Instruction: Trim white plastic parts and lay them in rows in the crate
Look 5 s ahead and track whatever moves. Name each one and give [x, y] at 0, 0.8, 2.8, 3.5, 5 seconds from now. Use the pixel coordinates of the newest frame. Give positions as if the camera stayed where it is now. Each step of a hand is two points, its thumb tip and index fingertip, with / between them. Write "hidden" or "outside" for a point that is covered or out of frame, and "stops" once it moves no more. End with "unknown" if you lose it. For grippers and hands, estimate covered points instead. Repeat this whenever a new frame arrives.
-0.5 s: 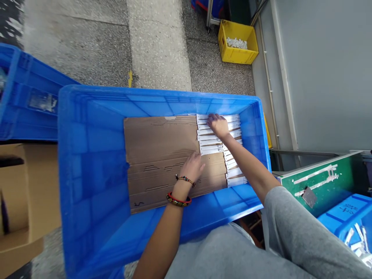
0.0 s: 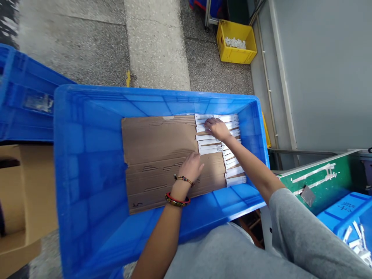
left hand: [201, 164]/[201, 157] [202, 164]/[202, 157] [358, 260]/[348, 249] [347, 277]/[348, 277] outside
right hand: [206, 131]/[205, 127] [206, 141]/[203, 134] outside outside outside

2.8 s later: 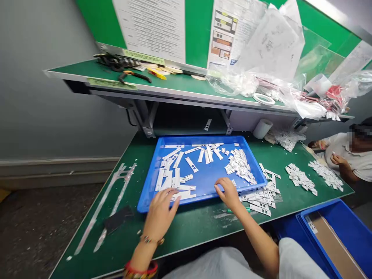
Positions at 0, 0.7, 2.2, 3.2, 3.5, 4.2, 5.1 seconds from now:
bunch of white plastic parts: hidden hidden [264, 157] [262, 161] [265, 164] [281, 165] [280, 194]
left hand: [174, 198]/[176, 195] [203, 193]/[207, 188] [249, 204]/[252, 198] [269, 172]/[265, 167] unknown
right hand: [214, 186]/[213, 187] [275, 173]/[277, 167] [263, 160]/[262, 159] [264, 164]/[264, 163] [267, 167]/[267, 164] [279, 159]/[277, 161] [277, 188]/[272, 184]

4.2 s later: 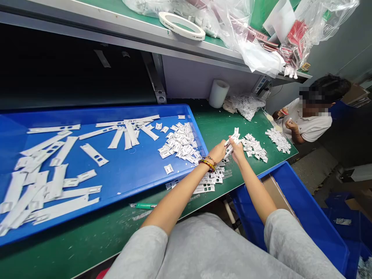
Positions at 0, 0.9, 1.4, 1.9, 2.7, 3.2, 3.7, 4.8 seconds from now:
bunch of white plastic parts: [231, 144] [200, 197] [196, 189] [246, 169] [225, 152] [215, 152] [221, 147] [217, 163]
left hand: [226, 146]/[228, 147] [183, 192]/[185, 190] [192, 187]/[202, 175] [210, 190]/[210, 176] [212, 180]/[215, 171] [213, 179]/[214, 170] [214, 186]/[211, 171] [204, 183]/[208, 177]
right hand: [230, 137]/[229, 140] [200, 188]/[188, 186] [184, 202]/[193, 191] [240, 167]/[240, 164] [224, 159]/[224, 158] [214, 158]/[217, 155] [217, 152]/[219, 147] [217, 170]/[213, 158]

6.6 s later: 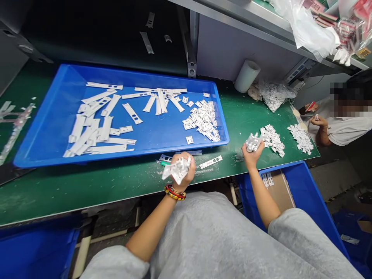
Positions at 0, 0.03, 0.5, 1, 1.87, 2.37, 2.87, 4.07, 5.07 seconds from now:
bunch of white plastic parts: [253, 143] [255, 144] [255, 151] [254, 148] [243, 153] [206, 166] [222, 158] [218, 159] [212, 153]
bunch of white slotted plastic parts: [181, 171] [180, 172] [195, 172] [196, 171] [206, 175] [175, 167] [202, 160] [216, 158] [213, 151]
right hand: [245, 144]/[257, 138] [246, 144]/[260, 139] [257, 144]/[272, 147] [245, 146]/[263, 146] [235, 155]/[243, 152] [208, 166]/[206, 160] [213, 165]/[218, 155] [210, 169]/[213, 156] [237, 148]/[237, 154]

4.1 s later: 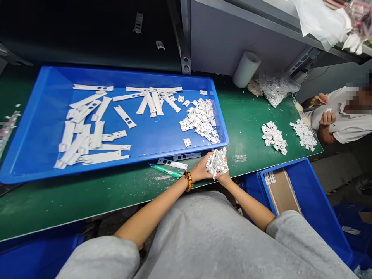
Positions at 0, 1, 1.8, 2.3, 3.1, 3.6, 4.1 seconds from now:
bunch of white plastic parts: [218, 162] [212, 156] [227, 160] [268, 221] [278, 225] [263, 211] hidden
bunch of white slotted plastic parts: [216, 163] [212, 156] [227, 160] [268, 221] [278, 225] [263, 211] hidden
white slotted plastic part: hidden hidden hidden hidden [320, 255] [290, 197] [276, 170]
left hand: [218, 176]/[218, 156] [219, 163]/[218, 155] [230, 170]/[231, 162] [278, 237]/[270, 217] [290, 235]/[276, 218] [274, 215]/[262, 205] unknown
right hand: [210, 174]/[213, 159] [237, 150]/[238, 155] [234, 163]/[228, 158] [281, 234]/[277, 217] [322, 252]/[308, 239] unknown

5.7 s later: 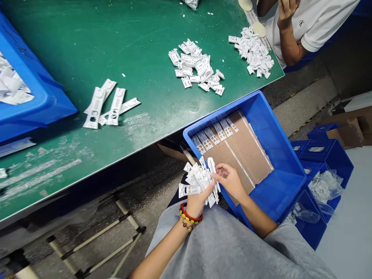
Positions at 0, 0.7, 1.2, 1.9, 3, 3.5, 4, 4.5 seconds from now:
bunch of white plastic parts: [200, 181] [198, 178] [196, 178] [197, 178] [196, 178] [197, 175] stops
bunch of white slotted plastic parts: [200, 181] [198, 178] [196, 178] [197, 178] [196, 178] [197, 175] stops
white slotted plastic part: [213, 170] [239, 127] [236, 122] [235, 123] [240, 119] stops
left hand: [214, 182]/[206, 169] [213, 181]/[206, 170] [210, 180]/[207, 171] [210, 179]/[205, 169] [209, 178]/[200, 167] [210, 175]/[201, 165] stops
right hand: [209, 175]/[214, 172] [239, 128]/[236, 125] [233, 125]/[234, 122] [231, 127]/[232, 126] [239, 118]/[241, 116] [219, 154]/[220, 157] [243, 121]/[243, 119] [241, 121]/[242, 117]

